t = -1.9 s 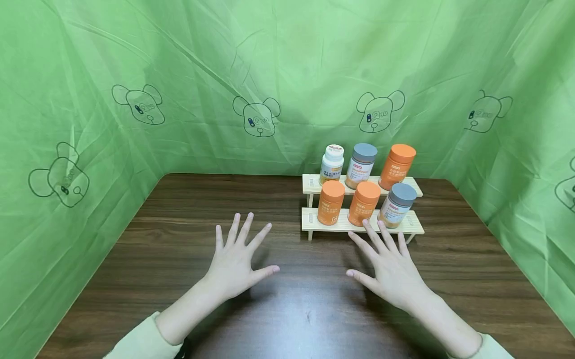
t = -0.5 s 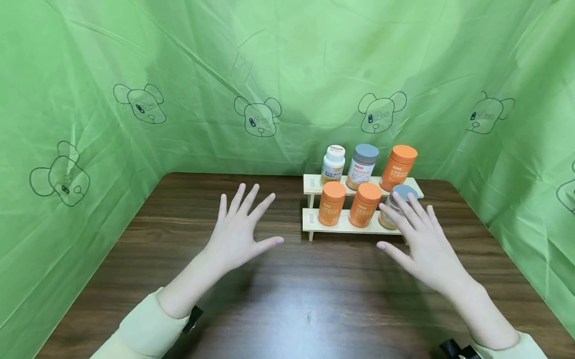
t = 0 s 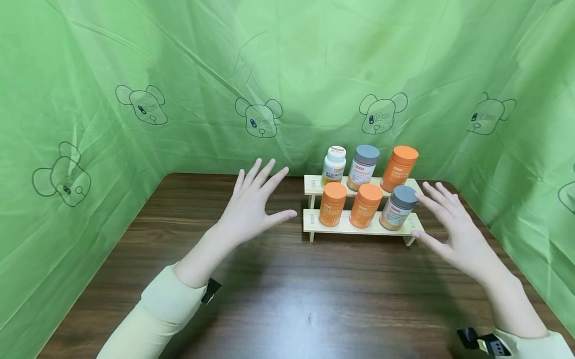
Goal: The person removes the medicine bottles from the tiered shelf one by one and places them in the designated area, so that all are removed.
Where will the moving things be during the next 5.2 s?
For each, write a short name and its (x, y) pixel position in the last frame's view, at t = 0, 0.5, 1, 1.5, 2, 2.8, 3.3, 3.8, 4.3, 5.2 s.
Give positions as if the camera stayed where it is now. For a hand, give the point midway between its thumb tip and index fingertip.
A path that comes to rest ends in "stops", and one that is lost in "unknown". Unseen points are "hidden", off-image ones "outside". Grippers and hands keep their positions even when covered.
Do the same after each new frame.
small white bottle: (334, 166) (334, 166) (334, 166) (334, 166) (334, 165) (330, 164) (317, 159) (294, 159) (279, 167) (272, 182)
left hand: (291, 191) (307, 167) (321, 153) (331, 150) (336, 150) (333, 149) (317, 142) (291, 142) (276, 153) (269, 170)
right hand: (414, 217) (431, 217) (430, 221) (422, 221) stops

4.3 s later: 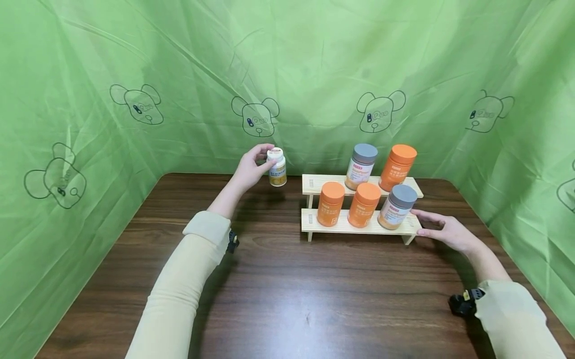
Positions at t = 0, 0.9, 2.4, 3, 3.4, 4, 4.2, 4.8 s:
small white bottle: (277, 167) (270, 182) stops
left hand: (273, 153) (266, 169) (280, 149) (302, 140) (323, 136) (354, 144) (360, 148) (364, 151)

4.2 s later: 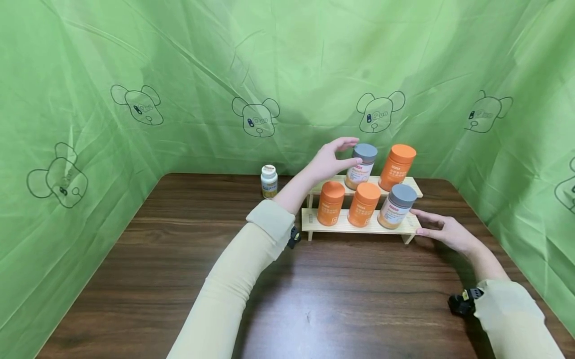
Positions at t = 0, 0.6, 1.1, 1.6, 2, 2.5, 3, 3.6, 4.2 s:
gray-capped bottle: (361, 167) (361, 166) (361, 167) (354, 165) (345, 159) (332, 153) (313, 148) (285, 148) (255, 155)
left hand: (360, 148) (364, 151) (363, 152) (355, 149) (346, 142) (332, 135) (311, 132) (278, 131) (246, 141)

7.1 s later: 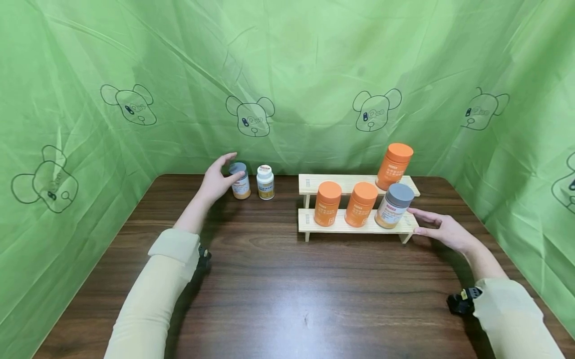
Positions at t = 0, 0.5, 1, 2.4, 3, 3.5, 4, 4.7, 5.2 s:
left hand: (237, 162) (248, 151) (271, 140) (365, 124) (391, 139) (397, 149) (401, 152) (399, 151) (390, 144)

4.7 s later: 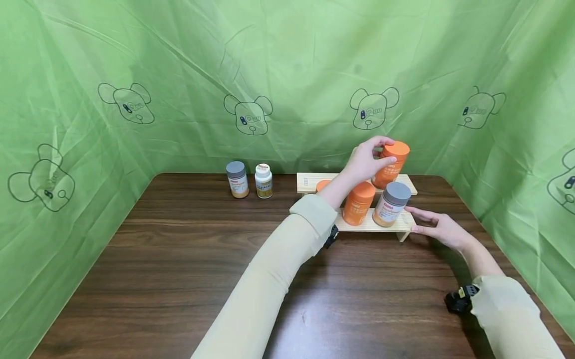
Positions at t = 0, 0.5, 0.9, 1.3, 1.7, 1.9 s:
orange bottle: (391, 165) (383, 158) (372, 152) (362, 153) (345, 150) (338, 147)
left hand: (396, 150) (388, 143) (377, 135) (365, 134) (349, 132) (342, 130)

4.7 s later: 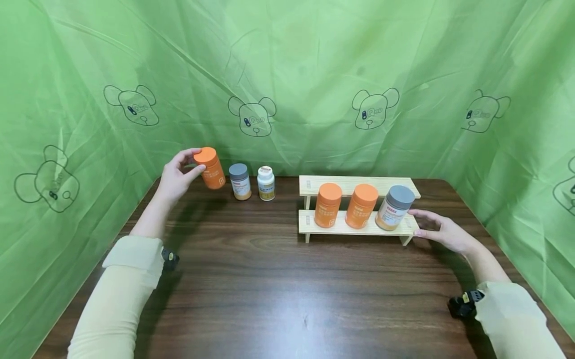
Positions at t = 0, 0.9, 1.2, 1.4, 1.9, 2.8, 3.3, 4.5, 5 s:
orange bottle: (210, 169) (216, 182) stops
left hand: (199, 157) (207, 171) (206, 171) (205, 171) (204, 168) (228, 161) (254, 164) (316, 179) (331, 189)

